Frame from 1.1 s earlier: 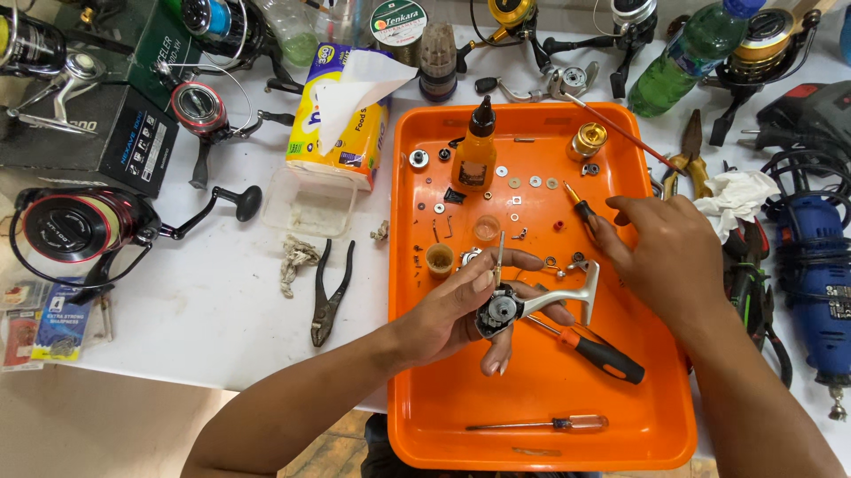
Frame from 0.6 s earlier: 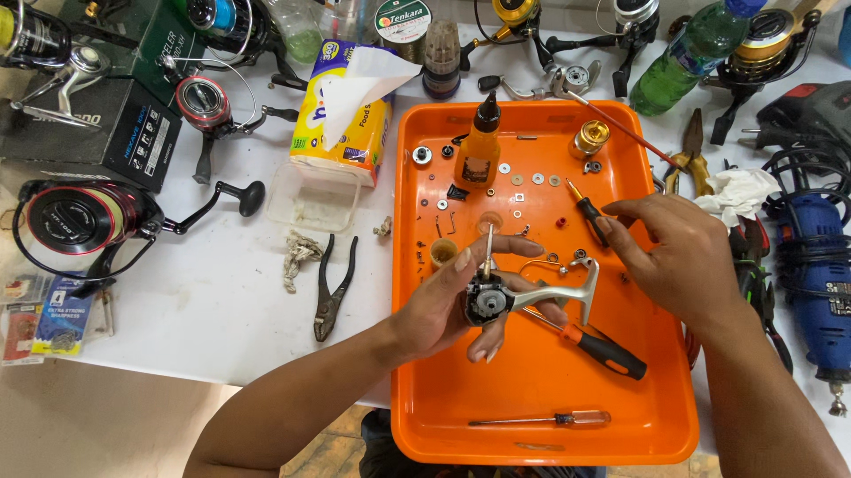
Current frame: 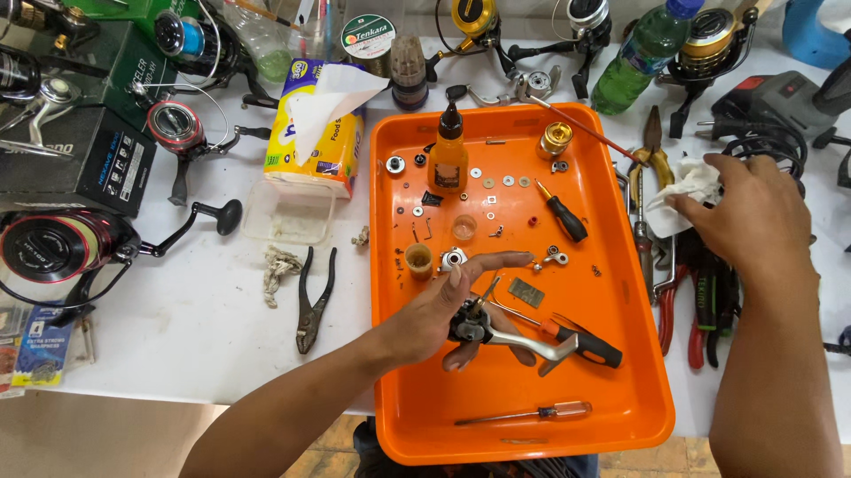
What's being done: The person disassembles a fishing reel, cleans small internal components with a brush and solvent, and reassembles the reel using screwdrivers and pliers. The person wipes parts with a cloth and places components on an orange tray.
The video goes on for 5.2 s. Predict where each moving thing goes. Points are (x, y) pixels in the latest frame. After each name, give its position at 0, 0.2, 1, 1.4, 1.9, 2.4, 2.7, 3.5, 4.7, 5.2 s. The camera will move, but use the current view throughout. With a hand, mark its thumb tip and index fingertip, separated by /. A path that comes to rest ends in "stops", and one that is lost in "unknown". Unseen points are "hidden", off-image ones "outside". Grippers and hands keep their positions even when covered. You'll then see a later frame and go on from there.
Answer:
open fishing reel body with silver foot: (476, 328) (474, 335) (462, 363) (459, 360) (464, 374) (470, 358) (483, 323) (480, 301) (484, 299) (500, 286)
crumpled white tissue: (683, 194) (674, 202) (498, 318) (541, 313) (476, 334) (556, 225) (673, 192) (708, 198) stops
left hand: (459, 267)/(528, 263) (455, 275)/(536, 259) (416, 322)/(484, 396) (415, 310)/(539, 313) (490, 350)/(448, 395) (464, 321)/(552, 305) (478, 294)/(533, 269) (481, 309)/(508, 231) (485, 294)/(507, 225) (477, 263)/(510, 258)
right hand: (671, 198)/(712, 158) (672, 198)/(704, 180) (506, 298)/(485, 287) (545, 300)/(521, 279) (466, 320)/(435, 286) (560, 225)/(527, 206) (693, 150)/(699, 188) (573, 206)/(581, 180) (549, 246)/(550, 260) (563, 224)/(550, 236)

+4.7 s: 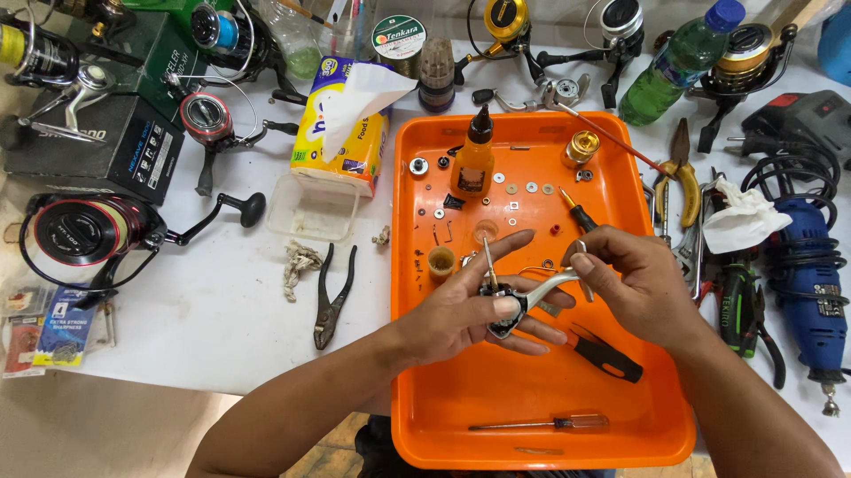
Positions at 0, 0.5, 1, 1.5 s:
open fishing reel body with silver foot: (509, 307) (525, 295) (536, 306) (516, 276)
left hand: (514, 302)/(536, 234) (505, 271)/(537, 267) (515, 293)/(552, 276) (491, 273)/(524, 242)
right hand: (577, 257)/(576, 271) (593, 235)/(577, 247) (602, 238)/(573, 214) (624, 210)/(600, 203)

